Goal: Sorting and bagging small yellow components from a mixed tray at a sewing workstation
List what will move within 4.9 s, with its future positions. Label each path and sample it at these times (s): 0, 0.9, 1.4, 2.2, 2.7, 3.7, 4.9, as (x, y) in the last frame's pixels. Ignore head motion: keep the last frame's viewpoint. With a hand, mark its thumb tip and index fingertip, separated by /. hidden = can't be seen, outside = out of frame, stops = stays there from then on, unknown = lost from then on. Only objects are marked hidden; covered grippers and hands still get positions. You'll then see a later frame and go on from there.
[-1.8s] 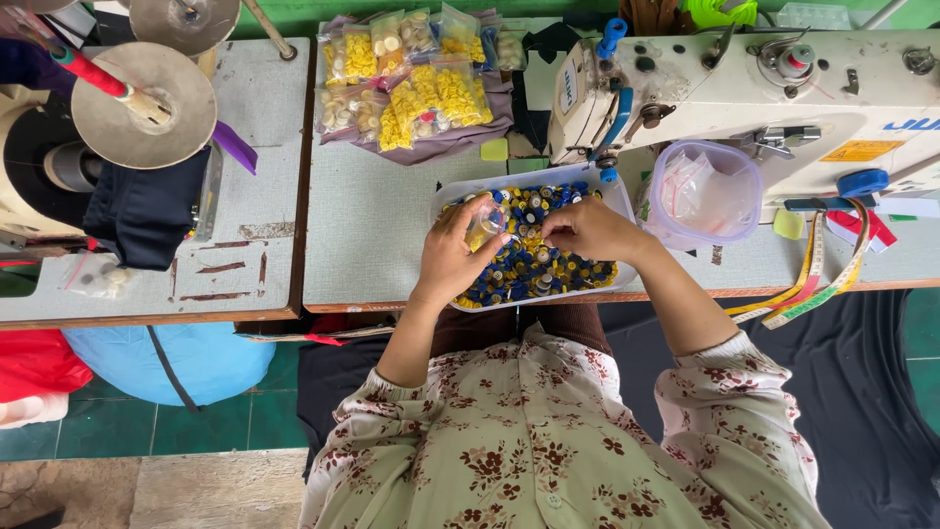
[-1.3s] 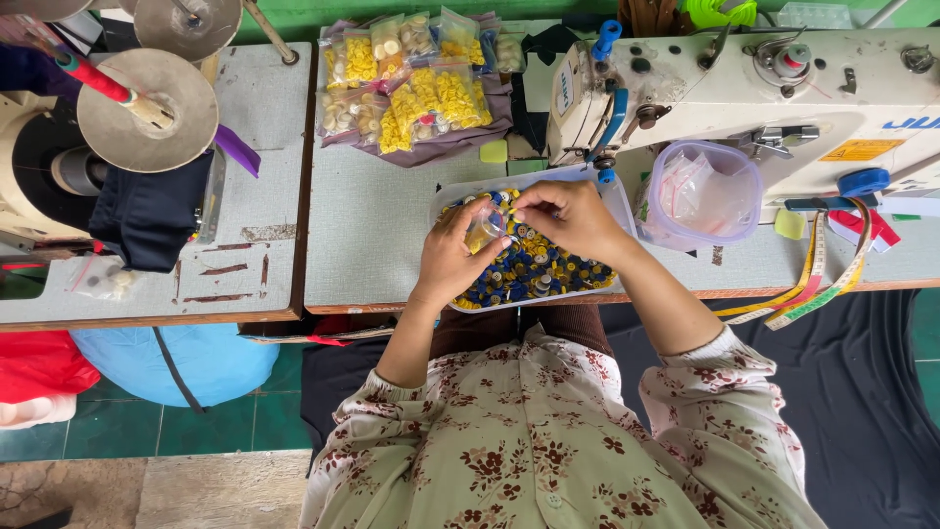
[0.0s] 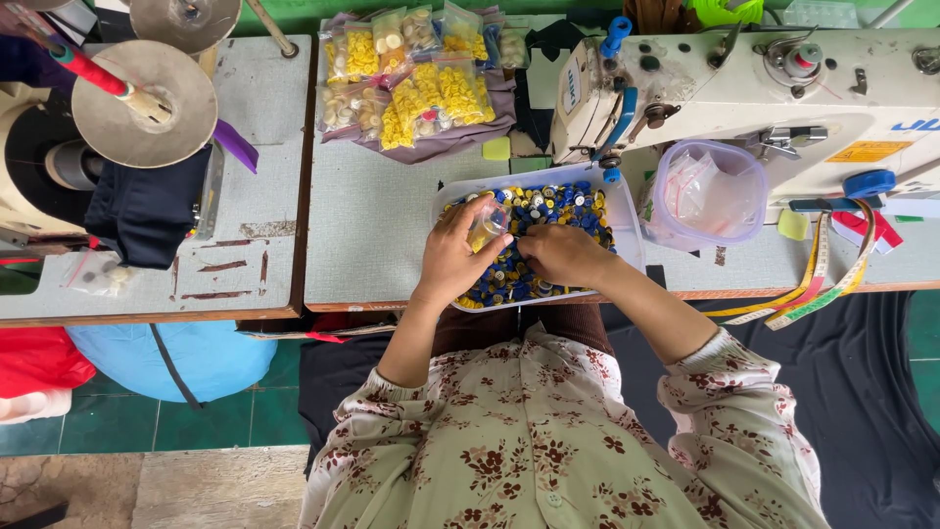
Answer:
right hand: (532, 260)/(529, 259) (560, 264)/(549, 263) (530, 215)/(521, 222) (538, 223)/(524, 231) (539, 258)/(533, 263) (539, 251)/(535, 257) (511, 215)/(499, 220)

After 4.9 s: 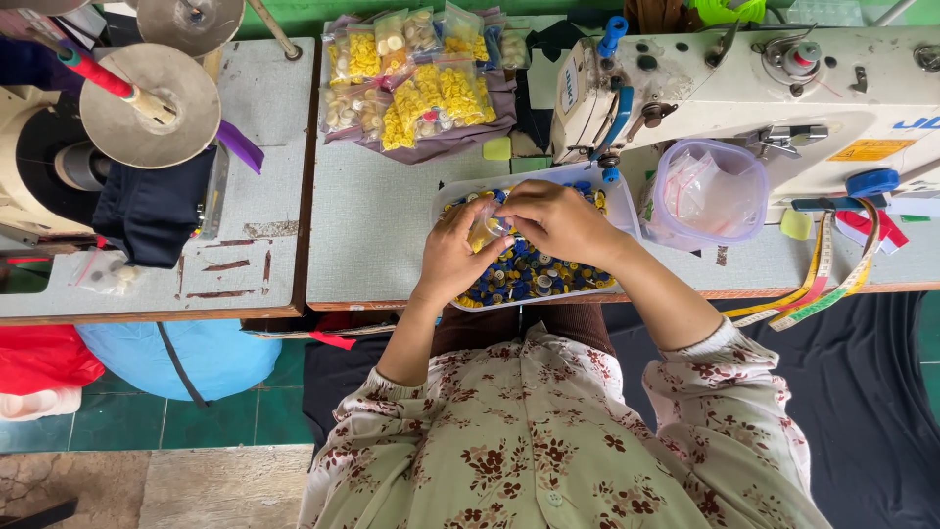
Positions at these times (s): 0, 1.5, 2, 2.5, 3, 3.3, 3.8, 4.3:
right hand: (511, 214)/(498, 219) (558, 249)/(552, 250) (563, 242)/(554, 243) (551, 240)/(545, 240) (527, 215)/(522, 216) (506, 213)/(490, 217) (582, 234)/(576, 241) (577, 216)/(565, 221)

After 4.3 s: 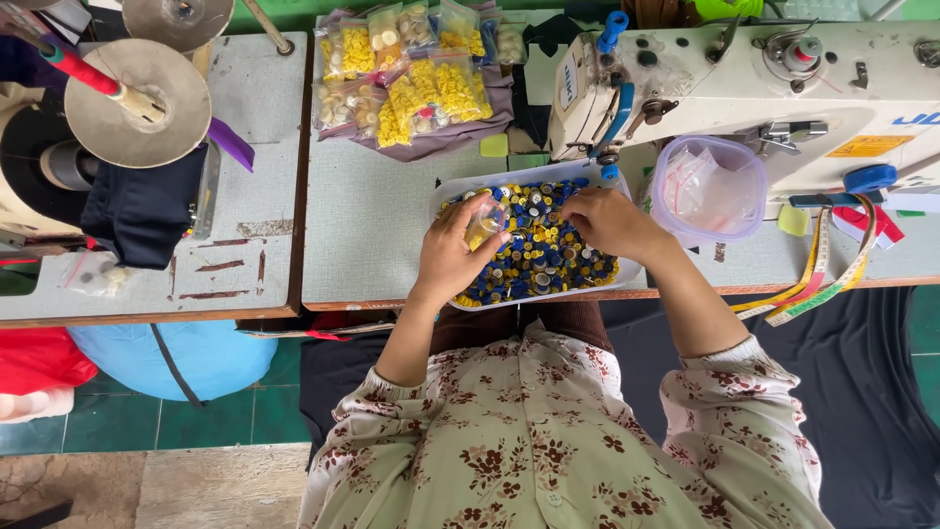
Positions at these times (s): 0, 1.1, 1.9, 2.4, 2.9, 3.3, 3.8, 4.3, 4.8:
right hand: (574, 213)/(562, 218) (502, 210)/(496, 215) (546, 224)/(539, 225) (539, 236)/(533, 233) (518, 211)/(510, 210) (539, 228)/(534, 234) (542, 245)/(534, 242) (552, 240)/(543, 238) (506, 210)/(496, 198)

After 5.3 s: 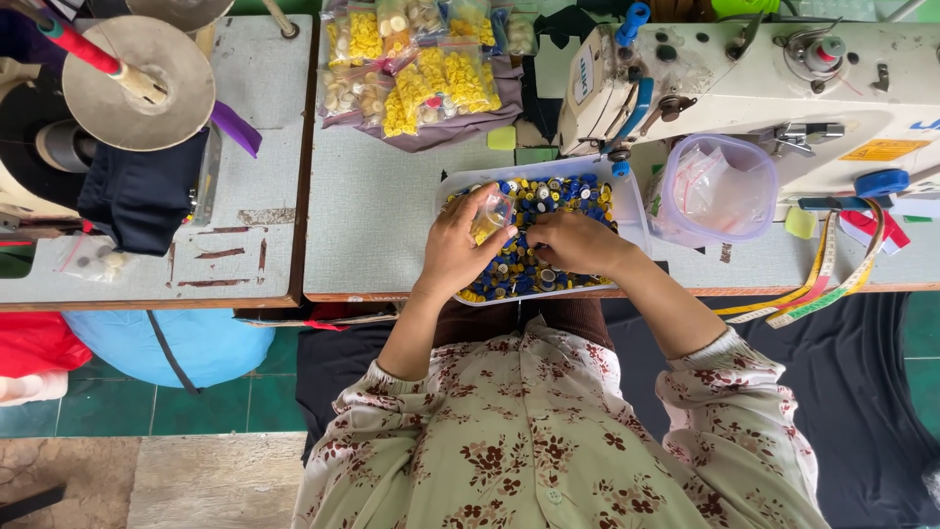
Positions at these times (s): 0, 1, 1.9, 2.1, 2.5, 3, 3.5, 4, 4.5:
right hand: (542, 246)/(529, 244) (536, 236)/(529, 242) (546, 216)/(545, 230) (589, 283)/(581, 290) (541, 219)/(519, 218) (548, 209)/(541, 206) (550, 203)/(547, 200) (554, 206)/(549, 205) (507, 216)/(487, 213)

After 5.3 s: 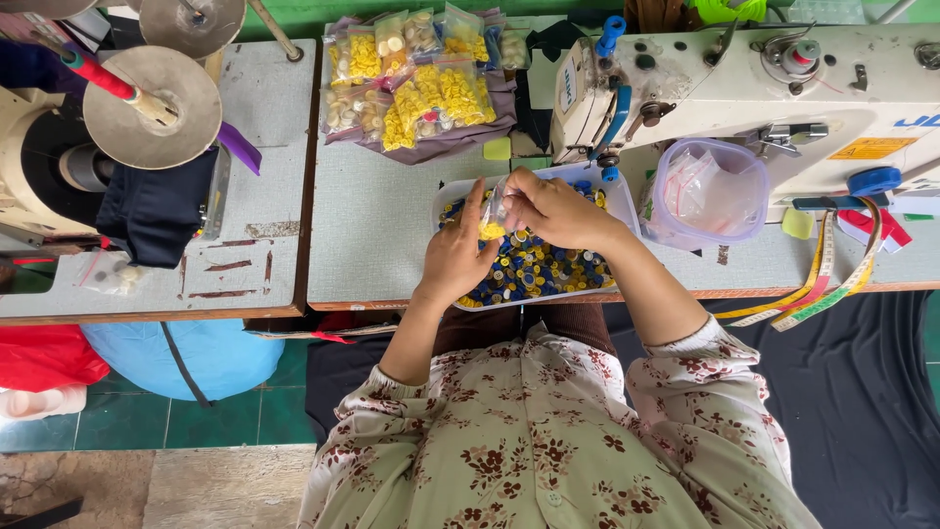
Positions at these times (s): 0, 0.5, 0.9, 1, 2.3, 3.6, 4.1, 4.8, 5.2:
right hand: (511, 203)/(511, 202) (493, 225)/(475, 216) (532, 197)/(524, 195) (545, 210)/(540, 208) (517, 202)/(505, 193) (545, 192)/(540, 192) (536, 211)/(529, 219) (536, 223)/(528, 221) (534, 229)/(528, 227)

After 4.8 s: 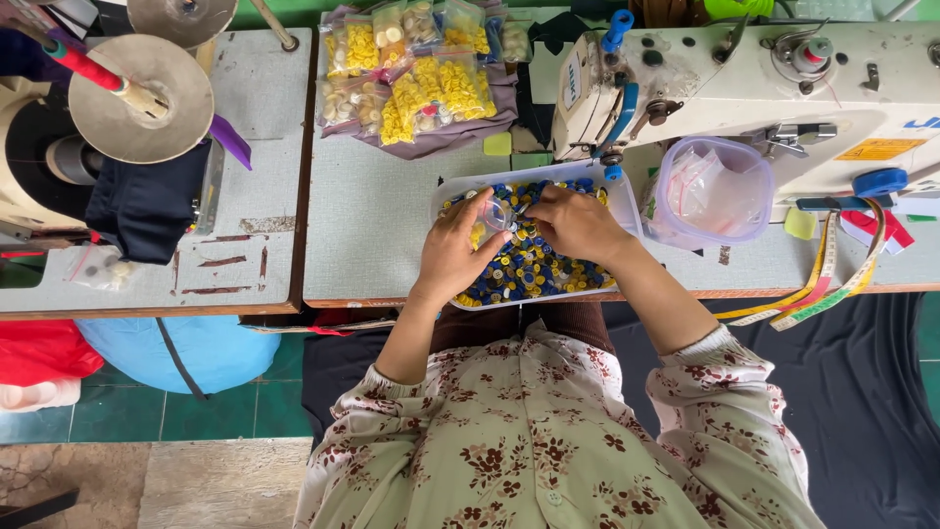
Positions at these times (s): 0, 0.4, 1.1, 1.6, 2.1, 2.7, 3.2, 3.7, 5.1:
right hand: (538, 221)/(530, 220) (536, 228)/(530, 225) (540, 228)/(534, 229) (541, 221)/(531, 226) (538, 221)/(534, 222) (517, 210)/(506, 220) (540, 221)/(533, 224) (538, 209)/(535, 210) (537, 218)/(533, 216)

